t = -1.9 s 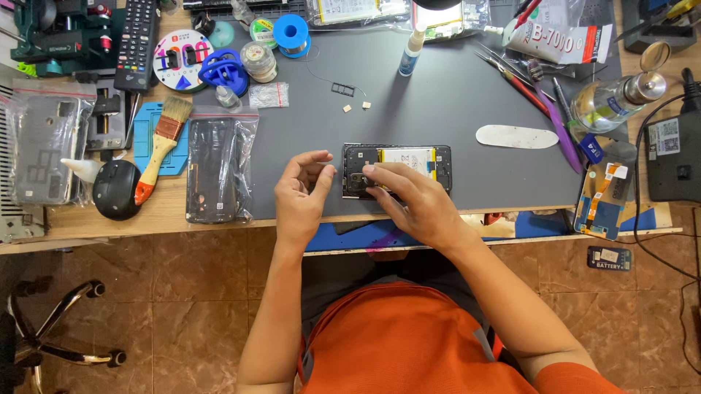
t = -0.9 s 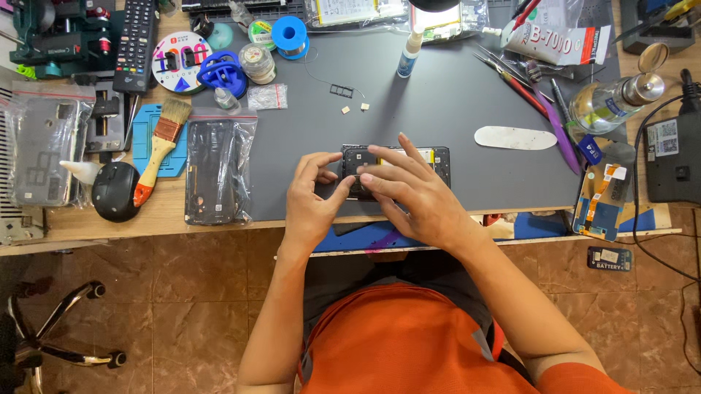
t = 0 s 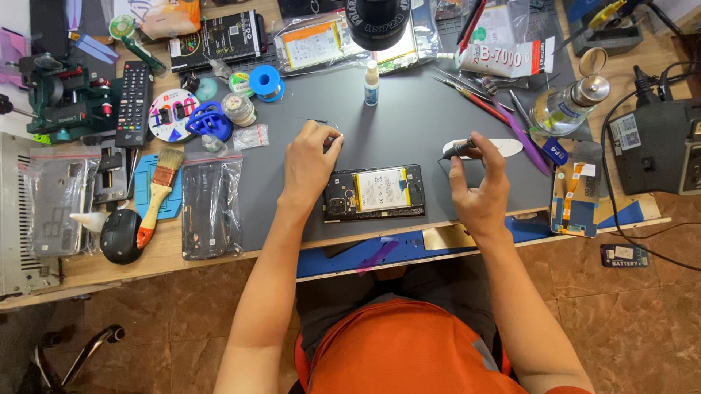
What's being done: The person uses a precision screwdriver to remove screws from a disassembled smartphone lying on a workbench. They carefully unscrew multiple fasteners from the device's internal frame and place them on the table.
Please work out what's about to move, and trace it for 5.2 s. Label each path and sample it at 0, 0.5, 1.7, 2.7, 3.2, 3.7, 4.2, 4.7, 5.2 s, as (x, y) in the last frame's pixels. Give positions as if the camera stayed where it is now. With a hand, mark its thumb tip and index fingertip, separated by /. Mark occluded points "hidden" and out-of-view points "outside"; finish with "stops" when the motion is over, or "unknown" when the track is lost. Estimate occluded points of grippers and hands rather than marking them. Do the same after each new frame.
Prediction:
dark grey precision screwdriver: (460, 150) (459, 150) (385, 161) (369, 176) (360, 192) (350, 202) (349, 199) (359, 204) (370, 181)
left hand: (340, 139)/(338, 139) (329, 140)/(328, 138) (341, 176)/(338, 164) (322, 185)/(315, 167) (282, 175)/(280, 168) (285, 175)/(284, 167) (325, 159)/(327, 155) (334, 149)/(333, 149) (322, 188)/(310, 181)
right hand: (457, 160)/(479, 134) (455, 160)/(477, 134) (381, 174)/(422, 139) (368, 189)/(386, 154) (362, 204)/(357, 179) (356, 206)/(344, 196) (358, 211)/(338, 199) (361, 209)/(350, 197) (373, 193)/(396, 157)

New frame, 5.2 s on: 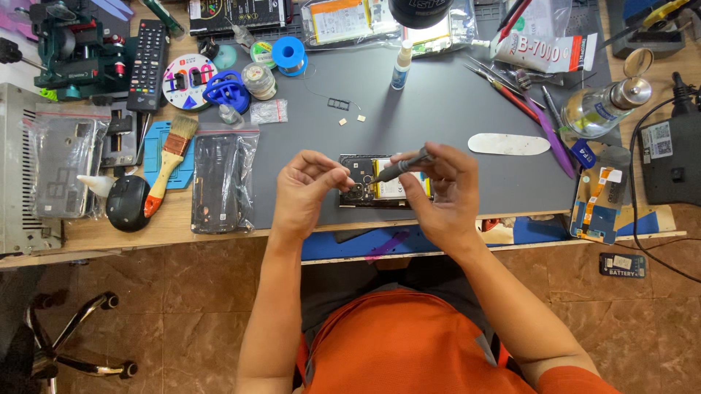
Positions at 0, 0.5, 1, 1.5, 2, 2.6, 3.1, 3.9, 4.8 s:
dark grey precision screwdriver: (399, 167) (394, 164) (380, 167) (365, 162) (374, 159) (375, 154) (368, 159) (366, 160) (373, 159)
left hand: (342, 172)/(330, 164) (355, 183)/(344, 176) (345, 182)/(330, 176) (341, 185)/(326, 179) (344, 184)/(363, 174) (345, 181)/(364, 175) (346, 182)/(363, 175) (328, 179)/(353, 166) (331, 179)/(351, 169)
right hand: (399, 181)/(429, 144) (401, 174)/(438, 140) (389, 177)/(423, 144) (368, 175)/(403, 134) (381, 172)/(386, 142) (380, 171)/(378, 144) (376, 168)/(365, 150) (384, 168)/(370, 152) (382, 169)/(383, 146)

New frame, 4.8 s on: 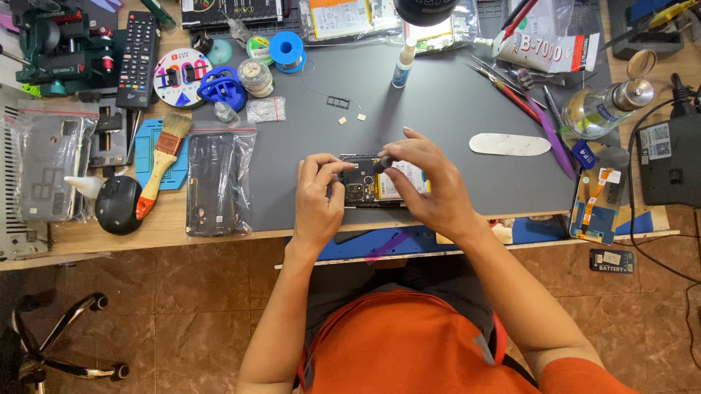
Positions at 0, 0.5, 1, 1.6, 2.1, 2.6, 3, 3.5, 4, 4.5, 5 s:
dark grey precision screwdriver: (383, 163) (455, 124) (452, 128) stops
left hand: (332, 179)/(352, 168) (368, 181)/(374, 173) (365, 172)/(365, 173) (365, 174)/(361, 174) (369, 168)/(360, 172) (360, 172)/(358, 171) (364, 171)/(357, 169) (364, 172)/(357, 169) (352, 166)/(348, 163) (308, 148)/(306, 147) (319, 147)/(324, 144)
right hand: (385, 170)/(388, 147) (459, 136)/(459, 117) (459, 134)/(459, 118) (430, 165)/(433, 145) (437, 163)/(437, 143) (437, 163)/(438, 143) (434, 166)/(437, 145) (384, 199)/(381, 185) (388, 193)/(382, 181) (417, 174)/(410, 162) (453, 157)/(448, 146)

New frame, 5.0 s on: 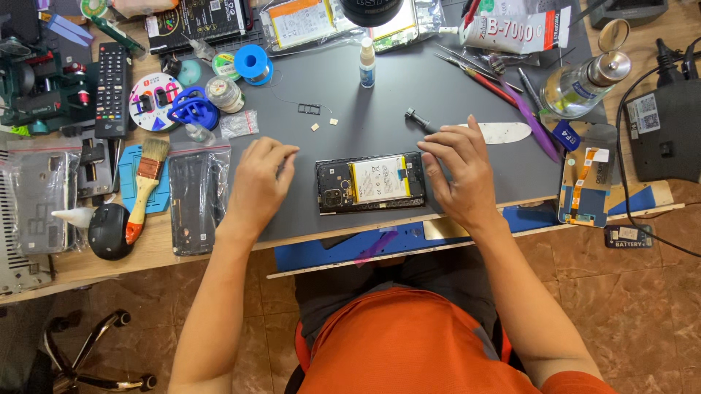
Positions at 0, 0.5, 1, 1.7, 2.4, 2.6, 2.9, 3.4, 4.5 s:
left hand: (292, 157)/(297, 153) (340, 175)/(333, 177) (340, 176)/(335, 175) (277, 151)/(274, 153) (259, 149)/(271, 138) (257, 146)/(267, 131) (273, 140)/(274, 138) (265, 142)/(266, 136) (268, 145)/(269, 136)

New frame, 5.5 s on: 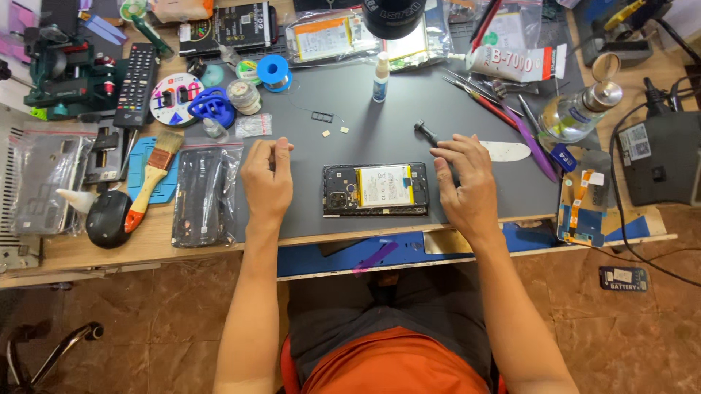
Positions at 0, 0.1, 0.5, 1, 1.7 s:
blue-lined workbench drawer: (460, 245) (460, 245) (465, 246) (462, 275) (476, 274)
crumpled white tissue: hidden hidden hidden (527, 255) (500, 274)
left hand: (280, 138)/(290, 153) (284, 140)/(291, 152) (280, 140)/(287, 150) (282, 144)/(290, 149) (427, 274)/(424, 243)
right hand: (438, 157)/(432, 150) (445, 160)/(443, 150) (413, 277)/(418, 261) (421, 304)/(431, 310) (507, 285)/(513, 289)

